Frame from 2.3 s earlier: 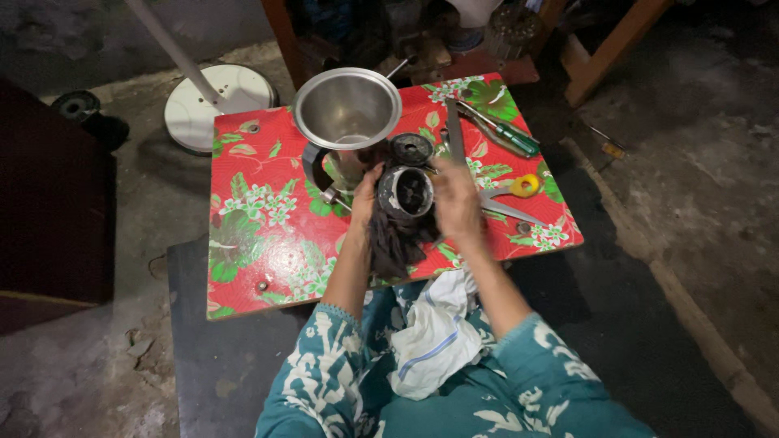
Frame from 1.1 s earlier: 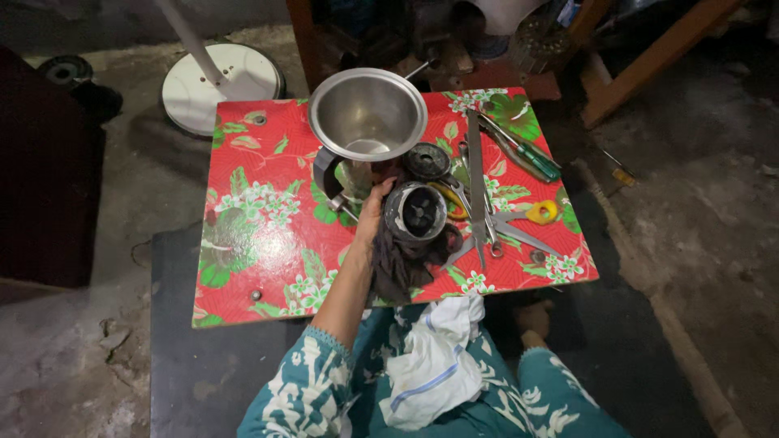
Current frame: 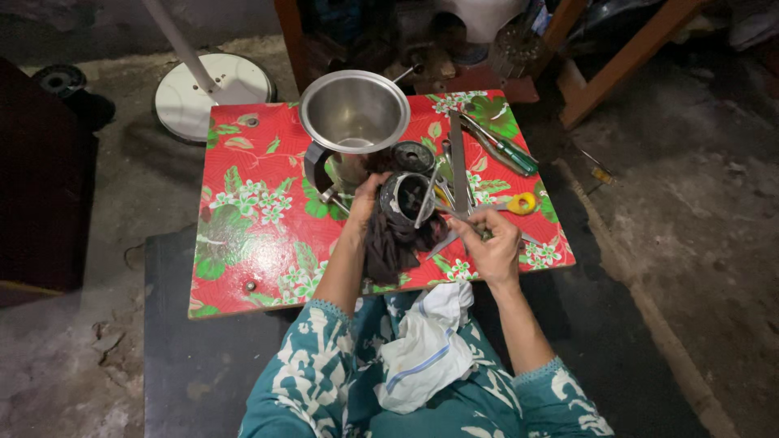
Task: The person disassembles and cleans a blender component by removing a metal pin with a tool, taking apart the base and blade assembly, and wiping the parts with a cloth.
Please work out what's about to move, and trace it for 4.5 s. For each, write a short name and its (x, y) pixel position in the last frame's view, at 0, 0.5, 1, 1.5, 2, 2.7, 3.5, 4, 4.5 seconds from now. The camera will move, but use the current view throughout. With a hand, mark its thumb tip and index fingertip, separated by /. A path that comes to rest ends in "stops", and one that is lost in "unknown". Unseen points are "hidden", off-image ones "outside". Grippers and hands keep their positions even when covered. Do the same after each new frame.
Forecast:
metal T-handle socket wrench: (446, 213) (440, 214) (472, 176) (446, 193) (439, 189) (428, 174) (430, 182) (434, 176) (440, 180)
right hand: (457, 222)/(467, 230) (456, 221)/(461, 223) (462, 174)/(454, 176) (438, 194)/(432, 191) (418, 194)/(417, 190) (414, 180)/(412, 179) (416, 194)/(411, 190) (418, 185)/(417, 184) (420, 182)/(421, 183)

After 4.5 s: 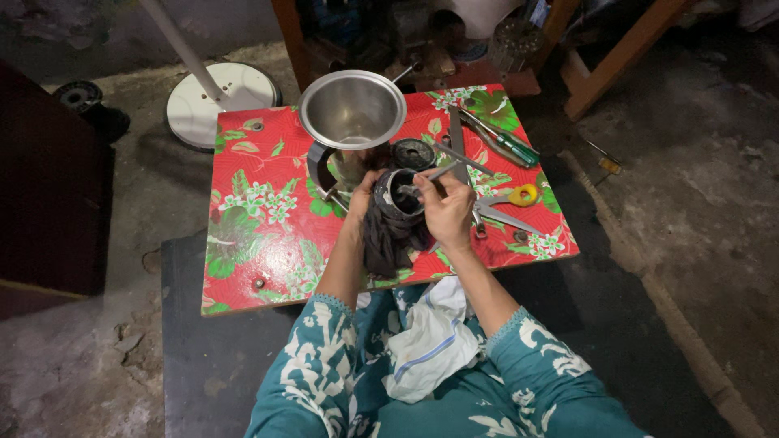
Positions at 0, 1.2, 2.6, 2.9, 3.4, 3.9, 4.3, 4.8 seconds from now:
right hand: (418, 176)/(420, 177) (410, 189)/(417, 186) (404, 188)/(418, 191) (402, 188)/(418, 194) (403, 186)/(418, 194) (418, 174)/(424, 193) (411, 182)/(422, 187) (445, 162)/(444, 159)

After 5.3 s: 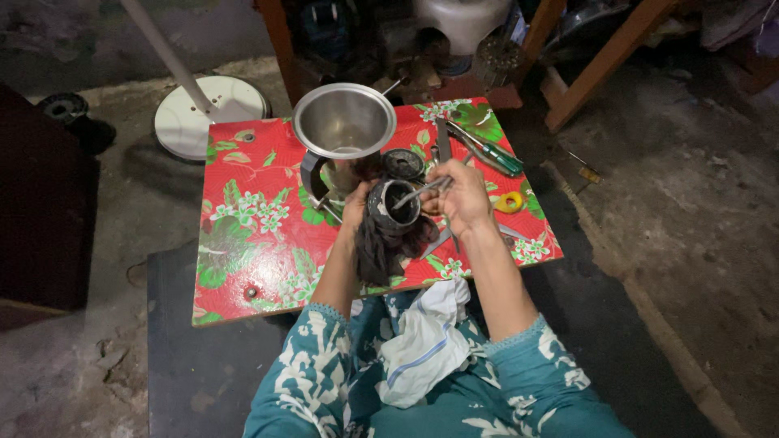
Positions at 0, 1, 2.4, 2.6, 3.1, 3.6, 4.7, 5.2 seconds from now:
left hand: (379, 195)/(379, 186) (369, 188)/(372, 185) (367, 183)/(372, 181) (377, 197)/(376, 189) (361, 181)/(372, 184) (371, 193)/(373, 184) stops
right hand: (443, 162)/(432, 175) (435, 177)/(436, 176) (448, 185)/(431, 165) (425, 146)/(443, 150) (423, 165)/(434, 171) (429, 160)/(436, 171) (437, 160)/(444, 179) (470, 157)/(462, 165)

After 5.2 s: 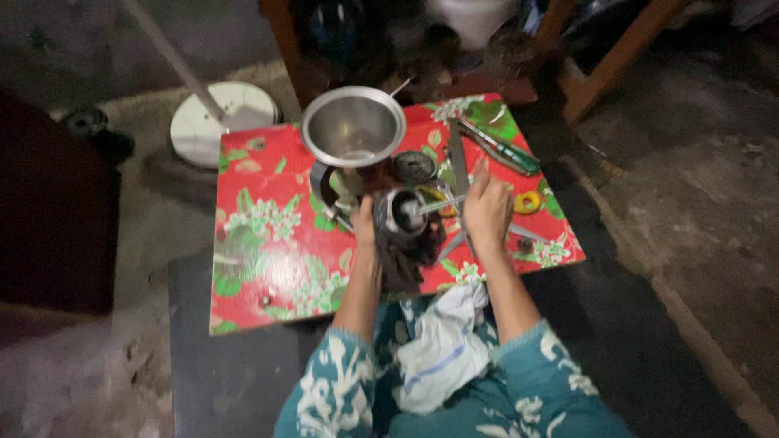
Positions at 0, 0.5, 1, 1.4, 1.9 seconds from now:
round black blender blade base: (403, 213) (407, 199) (405, 198) (407, 208) (418, 220)
dark brown cloth: (400, 257) (401, 244) (397, 240) (392, 247) (392, 250)
metal T-handle socket wrench: (443, 204) (438, 177) (428, 177) (423, 192) (422, 193)
left hand: (380, 198)/(382, 192) (382, 180)/(395, 180) (384, 174)/(398, 174) (392, 178)/(406, 177) (399, 184)/(412, 182)
right hand: (484, 163)/(475, 170) (446, 146)/(466, 154) (420, 165)/(452, 154) (413, 188)/(438, 165) (405, 196)/(434, 175)

